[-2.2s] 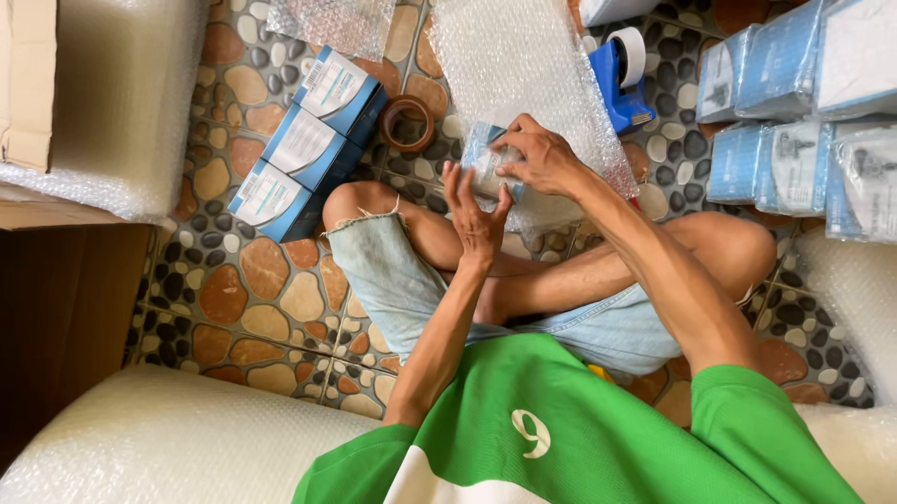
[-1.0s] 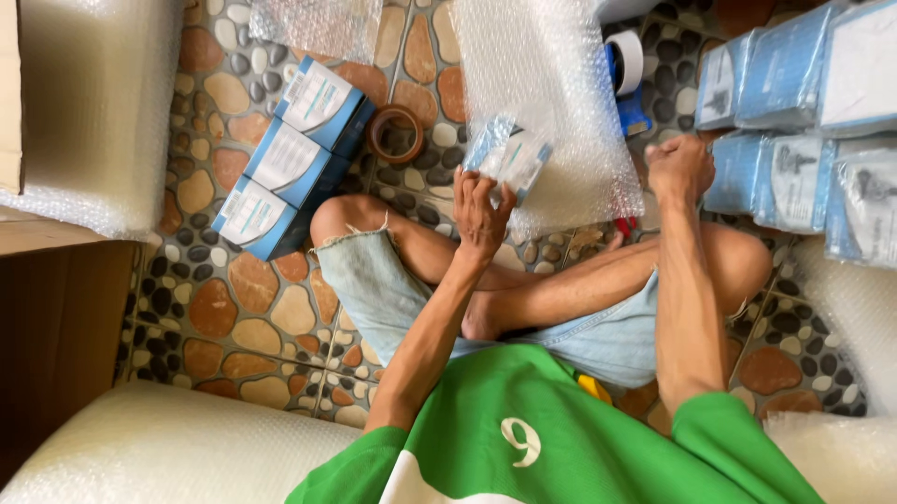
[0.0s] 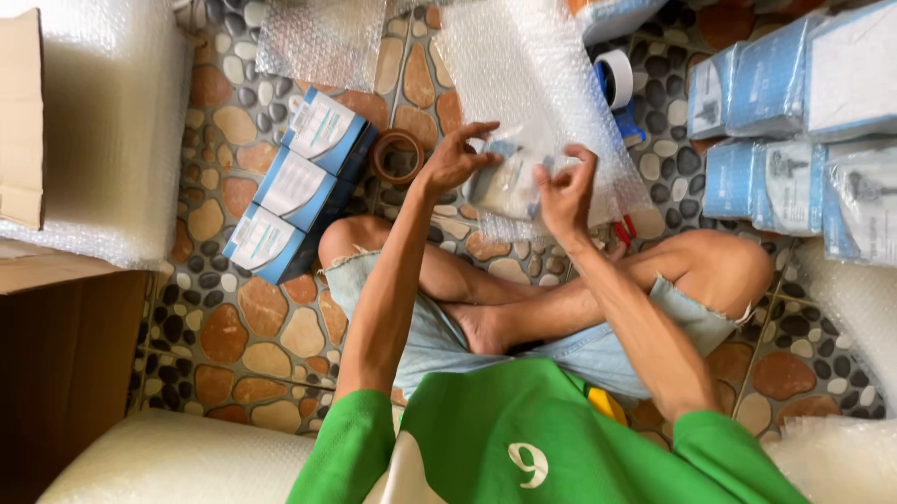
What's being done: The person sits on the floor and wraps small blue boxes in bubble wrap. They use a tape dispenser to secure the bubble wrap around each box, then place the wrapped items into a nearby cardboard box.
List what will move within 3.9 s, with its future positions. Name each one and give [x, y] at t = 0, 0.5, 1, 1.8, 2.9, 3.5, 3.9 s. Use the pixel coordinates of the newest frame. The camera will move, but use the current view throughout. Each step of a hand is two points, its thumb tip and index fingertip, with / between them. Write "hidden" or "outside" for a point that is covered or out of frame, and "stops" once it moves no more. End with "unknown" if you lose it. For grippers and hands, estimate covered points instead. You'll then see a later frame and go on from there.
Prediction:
blue box in bubble wrap: [509, 179] [505, 183] [503, 187] [506, 184] [735, 139] outside hidden
bubble wrap sheet: [533, 95] [533, 95] [533, 95] [533, 95] [549, 156] [511, 133] [490, 141]
left hand: [501, 156]/[499, 124] [504, 191]/[500, 162] [506, 226]/[495, 178] [512, 219]/[499, 180] [550, 209]/[546, 187] [483, 180]/[484, 152] [510, 250]/[506, 194]
right hand: [525, 169]/[549, 155] [530, 177]/[523, 164] [625, 128]/[635, 123] [526, 168]/[532, 172] [712, 193]/[776, 128] outside unknown

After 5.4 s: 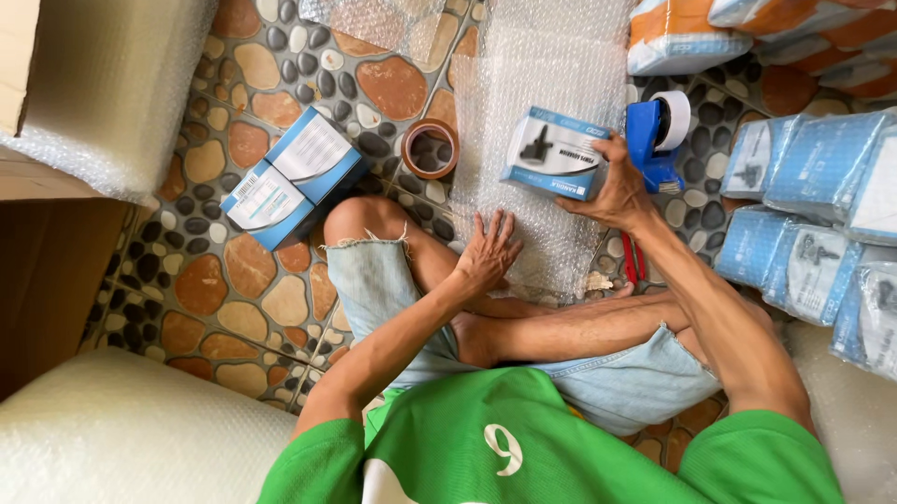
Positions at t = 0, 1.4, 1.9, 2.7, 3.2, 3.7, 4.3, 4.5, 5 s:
small blue and white box: [558, 154] [567, 168] [565, 176] [562, 165] [568, 159] [568, 164] [571, 165] [567, 159] [567, 157]
bubble wrap sheet: [526, 175] [553, 172] [553, 172] [555, 143] [556, 121] [559, 162] [585, 172] [583, 165] [579, 161]
left hand: [504, 288]/[514, 248] [514, 258]/[509, 255] [508, 253]/[507, 254] [531, 201]/[539, 188] [567, 211]/[589, 189] [562, 213]/[580, 181] [553, 204]/[573, 183] [557, 202]/[569, 173] [554, 201]/[565, 180]
right hand: [558, 206]/[598, 145] [565, 207]/[558, 134] [548, 220]/[558, 157] [578, 178]/[585, 172] [576, 78]/[596, 30] [596, 166]/[589, 168] [702, 175]/[708, 165] [675, 180]/[683, 169] [669, 197]/[674, 202]

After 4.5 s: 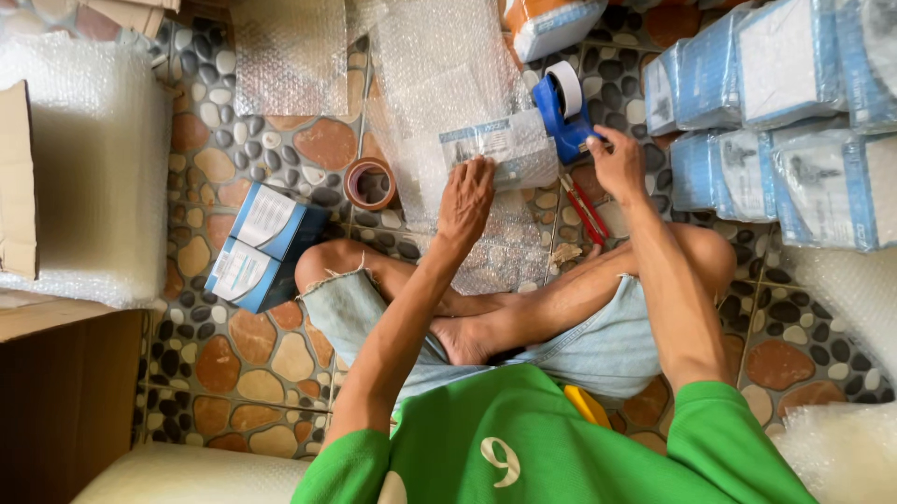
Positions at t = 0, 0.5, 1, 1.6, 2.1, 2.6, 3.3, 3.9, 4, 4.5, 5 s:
small blue and white box: [481, 154] [480, 152] [478, 148] [473, 162] [447, 175] [455, 175] [457, 176] [454, 174] [452, 172] [448, 176] [459, 165]
bubble wrap sheet: [493, 154] [489, 151] [480, 148] [483, 156] [443, 168] [451, 169] [455, 172] [452, 171] [450, 169] [446, 172] [457, 160]
left hand: [489, 194]/[487, 165] [486, 193]/[485, 172] [489, 191]/[482, 178] [496, 132]/[476, 126] [436, 190]/[418, 186] [457, 209]/[455, 195] [470, 210]/[451, 189] [449, 194]/[453, 185] [448, 191]/[455, 184] [445, 192]/[420, 133] [451, 187]/[447, 163]
right hand: [588, 139]/[593, 128] [591, 156]/[599, 159] [482, 146]/[500, 153] [496, 146]/[490, 173] [461, 200]/[470, 167] [471, 186]/[458, 180] [464, 186]/[467, 181] [589, 136]/[593, 134] [592, 150]/[600, 152] [453, 164]/[466, 166] [491, 180]/[504, 173]

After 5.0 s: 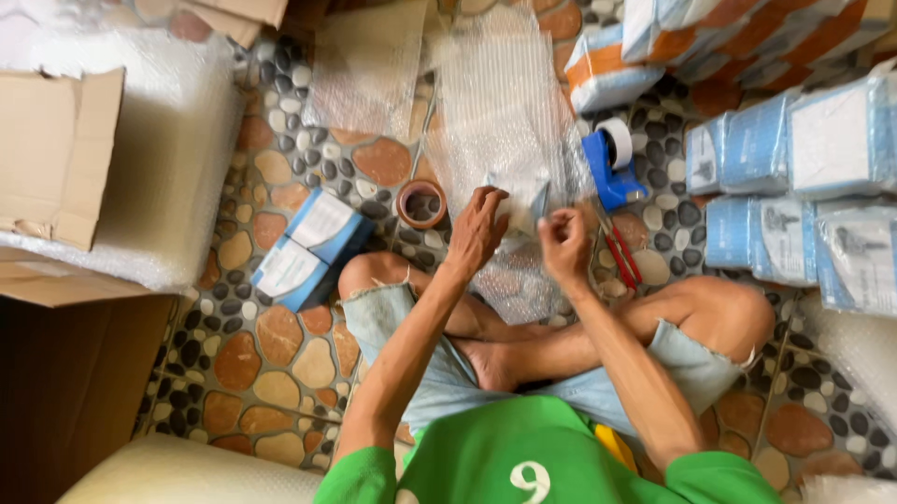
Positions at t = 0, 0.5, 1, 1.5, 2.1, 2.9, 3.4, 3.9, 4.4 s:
small blue and white box: [516, 200] [509, 207] [505, 211] [510, 208] [525, 207] [503, 243] [527, 192] [524, 193] [530, 200]
bubble wrap sheet: [516, 196] [508, 204] [505, 208] [510, 205] [529, 210] [511, 238] [530, 192] [527, 189] [534, 198]
left hand: [504, 220]/[505, 198] [530, 232]/[501, 225] [517, 228]/[498, 224] [521, 235]/[489, 219] [530, 234]/[523, 161] [536, 205]/[496, 205] [508, 198]/[485, 182] [518, 209]/[504, 206] [521, 217]/[508, 204]
right hand: [543, 218]/[556, 213] [624, 191]/[630, 186] [603, 227]/[611, 226] [509, 217]/[532, 208] [580, 235]/[591, 228] [572, 229]/[577, 233] [532, 218]/[533, 218] [500, 247]/[535, 202] [571, 165]/[568, 144]

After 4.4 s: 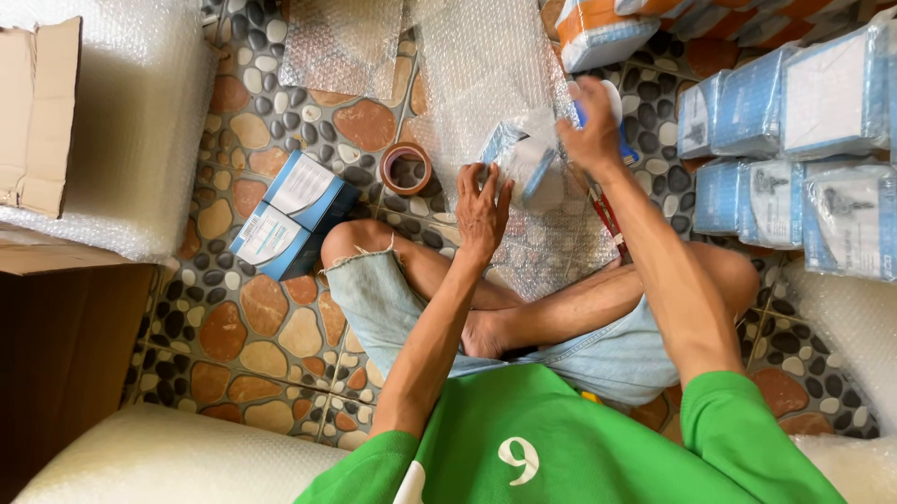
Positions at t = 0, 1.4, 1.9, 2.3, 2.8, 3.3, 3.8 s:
left hand: [509, 179]/[496, 165] [501, 179]/[492, 166] [518, 186]/[509, 167] [520, 188]/[517, 160] [517, 180]/[509, 155] [518, 179]/[503, 156] [521, 182]/[508, 151]
right hand: [562, 124]/[559, 102] [501, 165]/[529, 172] [535, 141]/[543, 138] [525, 176]/[524, 161] [619, 156]/[625, 148] [596, 181]/[606, 185] [515, 158]/[549, 165]

